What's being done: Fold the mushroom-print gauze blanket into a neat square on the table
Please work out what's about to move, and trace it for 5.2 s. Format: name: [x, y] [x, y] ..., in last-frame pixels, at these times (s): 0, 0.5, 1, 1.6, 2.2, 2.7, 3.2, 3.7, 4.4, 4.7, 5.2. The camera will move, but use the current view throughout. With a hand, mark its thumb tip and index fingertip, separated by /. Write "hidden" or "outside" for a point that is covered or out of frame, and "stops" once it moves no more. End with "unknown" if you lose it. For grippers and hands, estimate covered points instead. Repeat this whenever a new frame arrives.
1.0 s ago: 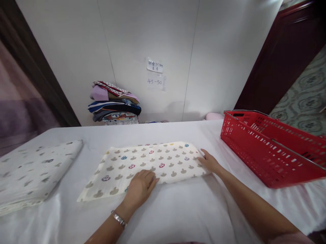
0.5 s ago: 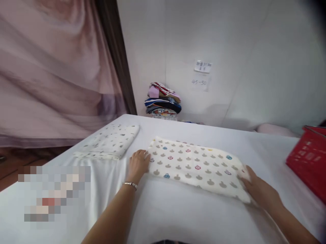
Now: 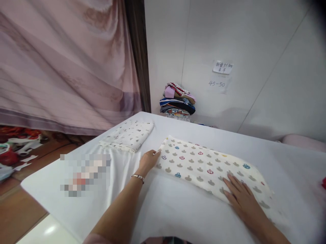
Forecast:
cream mushroom-print gauze blanket: [206, 168] [207, 168] [207, 168] [200, 166] [200, 166] [200, 166] [200, 166] [200, 165] [199, 164] [196, 163] [195, 163]
left hand: [159, 152]/[157, 155] [158, 155]/[157, 152] [157, 156]/[154, 155] [182, 155]/[181, 148] [186, 146]/[188, 145] [186, 146]/[188, 143] [192, 144]/[187, 146] [191, 142]/[189, 143] [191, 146]/[191, 141] [192, 151]/[190, 144] [192, 151]/[190, 144]
right hand: [225, 193]/[222, 180] [227, 195]/[224, 181] [237, 197]/[233, 184] [211, 165]/[211, 157] [219, 154]/[218, 152] [219, 154]/[221, 156] [220, 153]/[220, 155] [222, 152]/[221, 154] [222, 153]/[224, 151] [222, 161]/[221, 154] [248, 160]/[246, 157]

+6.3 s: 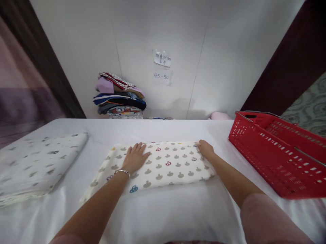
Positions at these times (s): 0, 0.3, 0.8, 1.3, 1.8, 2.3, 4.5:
cream mushroom-print gauze blanket: [154, 163] [161, 165] [163, 165] [162, 164] [162, 165] [161, 164] [189, 156]
left hand: [148, 153]/[146, 145] [149, 154]/[146, 146] [136, 152]/[132, 147] [120, 148]/[116, 150] [117, 148]/[115, 151] [120, 150]/[113, 153] [207, 170]/[202, 159]
right hand: [199, 144]/[199, 144] [189, 149]/[187, 142] [184, 153]/[183, 147] [183, 153]/[182, 147] [176, 154]/[175, 148] [173, 156]/[172, 149] [205, 148]/[197, 149]

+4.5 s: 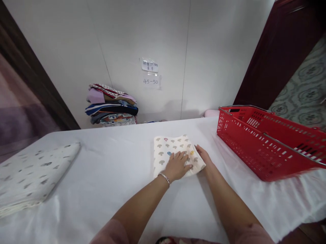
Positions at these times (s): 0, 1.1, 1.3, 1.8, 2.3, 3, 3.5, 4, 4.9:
cream mushroom-print gauze blanket: [176, 154] [178, 156] [170, 158] [165, 161] [162, 163] [160, 164] [147, 167] [133, 173] [130, 170]
left hand: [192, 165]/[190, 155] [167, 180]/[157, 158] [147, 172]/[141, 155] [132, 173]/[136, 163] [133, 175]/[136, 160] [127, 167]/[131, 158] [127, 165]/[124, 165] [114, 162]/[112, 157] [149, 190]/[151, 170]
right hand: [191, 144]/[184, 146] [194, 155]/[193, 149] [185, 160]/[183, 154] [180, 166]/[180, 157] [174, 158]/[174, 146] [159, 148]/[161, 146] [162, 160]/[162, 156] [165, 167]/[162, 163] [161, 155]/[159, 148]

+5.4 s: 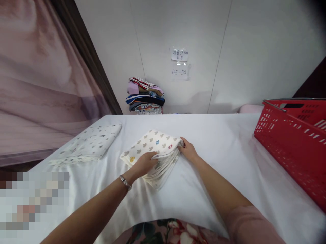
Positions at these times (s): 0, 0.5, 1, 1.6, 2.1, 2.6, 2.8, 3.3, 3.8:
left hand: [155, 160]/[159, 161] [158, 161]/[159, 157] [156, 171]/[157, 165] [148, 148]/[147, 152] [149, 151]/[147, 155] [157, 177]/[159, 172] [155, 180]/[161, 172] [150, 186]/[155, 176] [126, 159]/[127, 153]
right hand: [179, 147]/[180, 137] [178, 145]/[180, 136] [179, 143]/[180, 137] [178, 143]/[180, 137] [176, 144]/[183, 131] [182, 144]/[178, 140] [183, 144]/[180, 141] [185, 145]/[184, 139] [153, 185]/[147, 177]

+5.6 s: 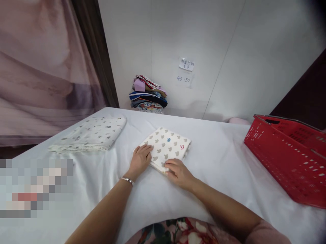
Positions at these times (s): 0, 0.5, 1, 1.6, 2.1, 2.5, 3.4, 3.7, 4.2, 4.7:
left hand: [149, 153]/[154, 148] [185, 160]/[184, 149] [177, 144]/[176, 146] [183, 139]/[182, 141] [184, 137]/[184, 138] [186, 137]/[185, 138] [163, 129]/[161, 130] [161, 129]/[160, 132] [163, 129]/[161, 129] [186, 143]/[189, 138]
right hand: [169, 171]/[164, 169] [191, 149]/[188, 145] [189, 146]/[187, 144] [189, 145]/[187, 142] [188, 144]/[186, 143] [186, 142]/[185, 142] [191, 141]/[187, 141] [192, 139]/[188, 139] [190, 143]/[187, 140] [191, 143]/[187, 138]

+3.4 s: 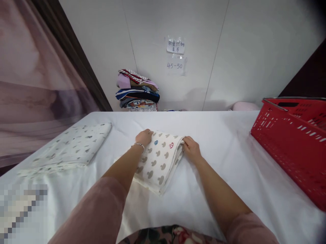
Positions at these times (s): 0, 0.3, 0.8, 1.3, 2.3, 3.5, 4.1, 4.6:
cream mushroom-print gauze blanket: [155, 159] [155, 159] [155, 159] [149, 156] stops
left hand: [152, 132]/[150, 132] [150, 131]/[150, 134] [151, 131]/[150, 131] [177, 147]/[181, 140] [168, 143]/[172, 139] [169, 161]/[171, 158] [174, 166]/[174, 163] [171, 167]/[172, 164]

